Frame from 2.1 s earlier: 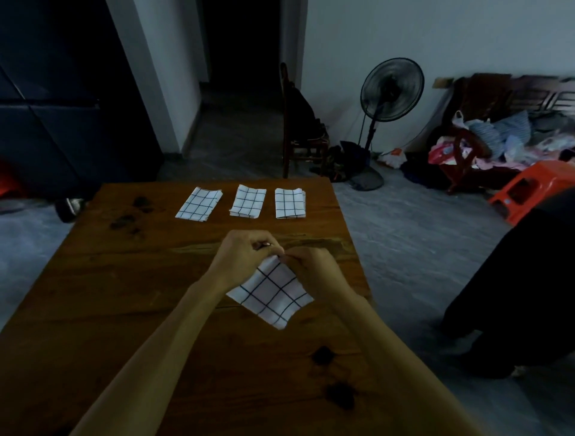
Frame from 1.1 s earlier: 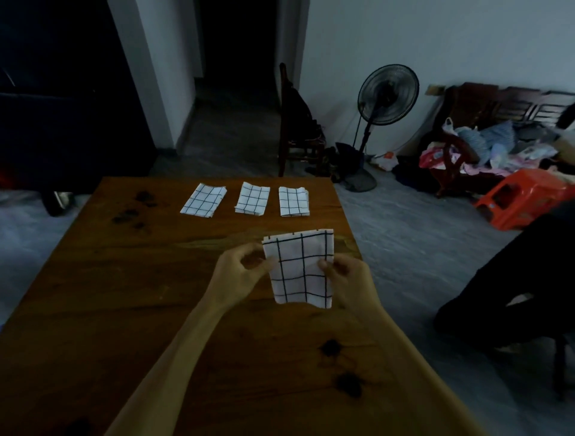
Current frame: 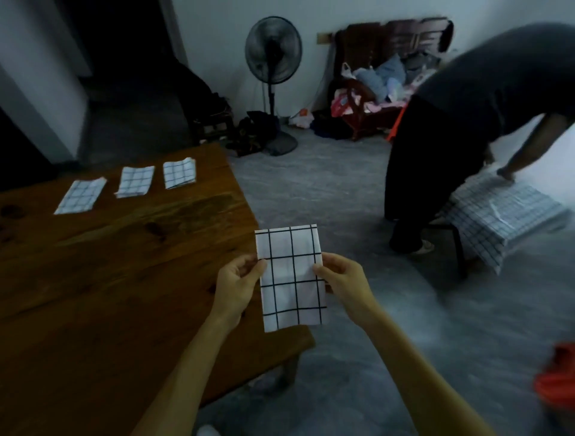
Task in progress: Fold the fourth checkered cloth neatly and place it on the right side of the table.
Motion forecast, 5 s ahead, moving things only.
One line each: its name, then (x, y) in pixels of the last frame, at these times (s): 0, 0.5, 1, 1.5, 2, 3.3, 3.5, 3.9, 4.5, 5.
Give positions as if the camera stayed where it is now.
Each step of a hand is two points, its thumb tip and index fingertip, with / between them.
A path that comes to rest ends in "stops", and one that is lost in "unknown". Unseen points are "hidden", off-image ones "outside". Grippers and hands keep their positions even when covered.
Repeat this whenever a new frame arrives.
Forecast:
white checkered cloth: (291, 278) (415, 247) (365, 165) (312, 123) (261, 85) (92, 107) (71, 126) (25, 167) (19, 210) (21, 213)
left hand: (267, 261)/(266, 255) (389, 237)/(381, 226) (350, 165)/(348, 155) (300, 124)/(299, 120) (250, 88)/(247, 86) (90, 102)/(87, 108) (70, 124)/(65, 123) (24, 164)/(22, 171) (35, 201)/(36, 209) (40, 194)/(41, 203)
right hand: (315, 265)/(309, 258) (430, 242)/(425, 234) (376, 164)/(373, 161) (318, 124)/(316, 122) (265, 85)/(263, 80) (80, 99)/(75, 98) (57, 120)/(51, 118) (4, 161)/outside outside (25, 196)/(20, 206)

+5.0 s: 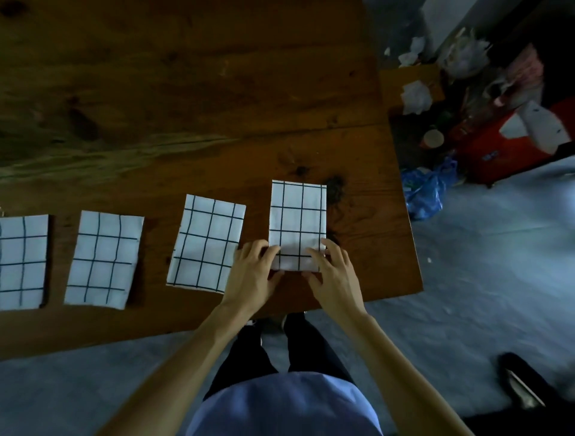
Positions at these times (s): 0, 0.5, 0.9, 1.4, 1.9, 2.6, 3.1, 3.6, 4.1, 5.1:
left hand: (282, 273)/(275, 248) (290, 274)/(284, 250) (281, 274)/(270, 251) (194, 295)/(188, 255) (203, 291)/(204, 268) (185, 282)/(176, 264) (81, 311)/(79, 279) (78, 307)/(90, 272) (81, 309)/(82, 277) outside
right hand: (307, 273)/(308, 249) (324, 269)/(318, 251) (309, 270)/(310, 252) (206, 301)/(210, 260) (225, 280)/(221, 255) (211, 273)/(205, 249) (109, 308)/(110, 273) (122, 299)/(116, 268) (116, 296)/(116, 265) (30, 297)/(28, 268)

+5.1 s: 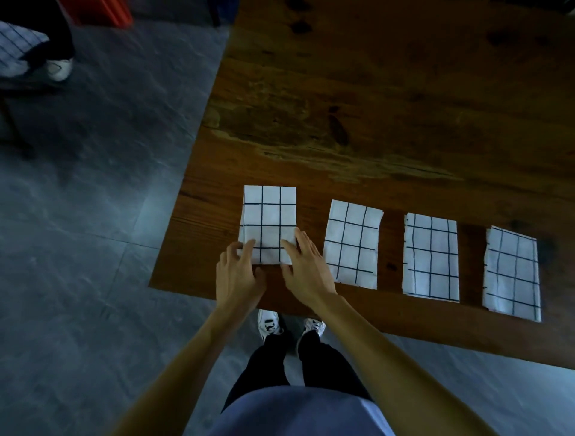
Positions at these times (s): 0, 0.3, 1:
right hand: (283, 260)/(283, 234) (272, 263)/(274, 237) (266, 263)/(266, 243)

